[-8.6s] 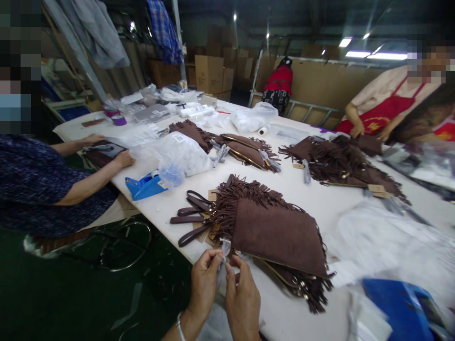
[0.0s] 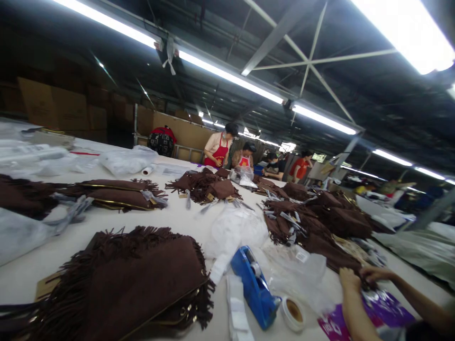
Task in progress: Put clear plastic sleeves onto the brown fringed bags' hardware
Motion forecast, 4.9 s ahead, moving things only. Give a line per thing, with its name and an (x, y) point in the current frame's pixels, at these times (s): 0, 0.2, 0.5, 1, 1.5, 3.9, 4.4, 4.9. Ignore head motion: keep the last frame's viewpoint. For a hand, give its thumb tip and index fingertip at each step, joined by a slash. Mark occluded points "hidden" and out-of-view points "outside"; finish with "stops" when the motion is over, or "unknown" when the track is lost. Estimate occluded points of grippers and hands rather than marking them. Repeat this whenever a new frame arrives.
brown fringed bag: (139, 279) (139, 279) (139, 279) (139, 279) (139, 279) (201, 239) hidden hidden
brown fringed bag: hidden hidden hidden hidden hidden hidden (168, 261) (153, 273)

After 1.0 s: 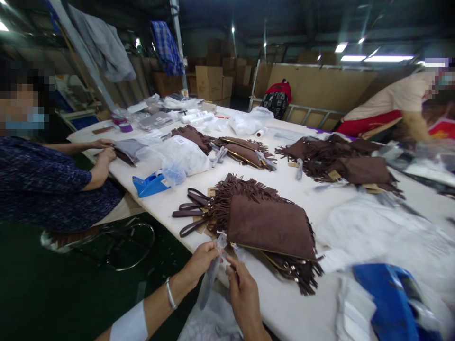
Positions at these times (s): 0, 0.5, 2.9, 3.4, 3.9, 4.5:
brown fringed bag: (266, 223) (266, 223) (360, 224) hidden hidden hidden
brown fringed bag: hidden hidden hidden (287, 219) (265, 220) (267, 213)
left hand: (224, 249)/(221, 256) (216, 245)/(221, 245) unknown
right hand: (232, 270)/(226, 259) (209, 276)/(212, 285) (437, 242)/(395, 221) unknown

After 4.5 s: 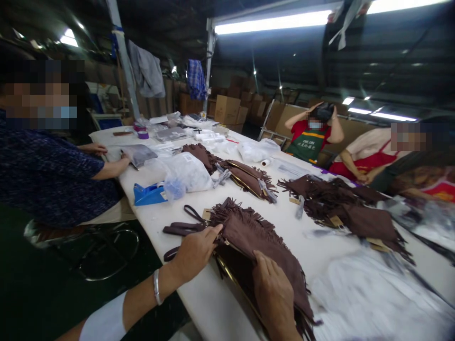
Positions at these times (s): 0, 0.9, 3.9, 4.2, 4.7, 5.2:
brown fringed bag: (259, 251) (254, 260) (257, 257) stops
left hand: (213, 246)/(223, 227) (211, 270)/(212, 268) unknown
right hand: (259, 269)/(254, 254) (258, 286)/(250, 269) unknown

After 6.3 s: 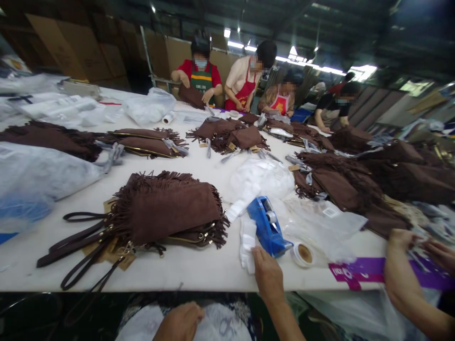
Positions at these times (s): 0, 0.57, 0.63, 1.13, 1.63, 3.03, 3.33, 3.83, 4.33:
small clear plastic sleeve: (248, 244) (252, 249) (252, 249) (250, 247) (252, 263) (124, 295) (117, 300) (122, 288) (125, 285)
right hand: (259, 258)/(252, 251) (257, 250)/(257, 257) (259, 249)/(257, 256) (256, 252)/(256, 254) (269, 283)/(266, 285) (146, 253)/(154, 250) (144, 254)/(150, 259) (119, 266)/(129, 268) (124, 264)/(133, 263)

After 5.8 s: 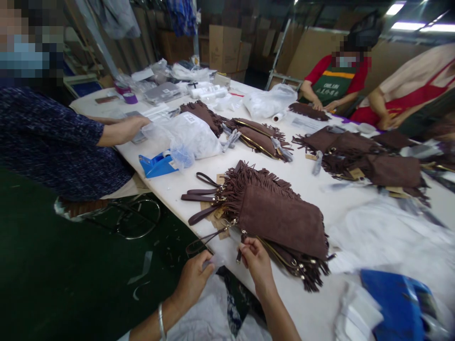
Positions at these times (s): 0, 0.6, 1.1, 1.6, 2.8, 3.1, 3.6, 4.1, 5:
small clear plastic sleeve: (215, 260) (228, 267) (221, 263) (218, 261) (226, 259) (233, 259) (237, 252) (241, 244) (242, 245)
left hand: (216, 264)/(217, 266) (229, 273)/(231, 269) (222, 271)/(216, 272) (217, 266)/(216, 267) (228, 265)/(225, 267) (233, 258)/(232, 261) (241, 242)/(241, 245) (240, 232)/(241, 241) (243, 233)/(240, 233)
right hand: (242, 243)/(245, 244) (232, 270)/(234, 277) (243, 249)/(247, 242) (235, 248)/(236, 250) (235, 247)/(238, 254) (237, 245)/(239, 255) (245, 248)/(242, 249) (251, 240)/(248, 244) (249, 238)/(247, 240)

